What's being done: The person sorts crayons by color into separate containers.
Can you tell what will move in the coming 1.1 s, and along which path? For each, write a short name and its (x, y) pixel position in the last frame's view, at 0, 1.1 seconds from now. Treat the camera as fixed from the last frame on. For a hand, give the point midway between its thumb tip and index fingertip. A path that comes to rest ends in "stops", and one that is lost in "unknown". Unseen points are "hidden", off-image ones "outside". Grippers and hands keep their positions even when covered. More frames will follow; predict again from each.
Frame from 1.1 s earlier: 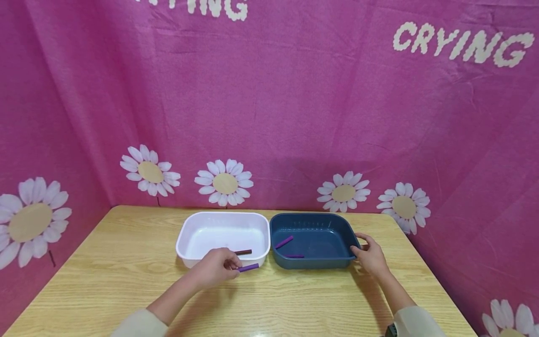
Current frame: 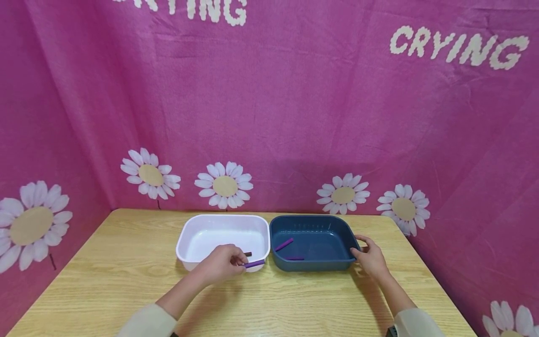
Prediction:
purple crayon: (254, 264) (282, 250)
left hand: (250, 263) (278, 250)

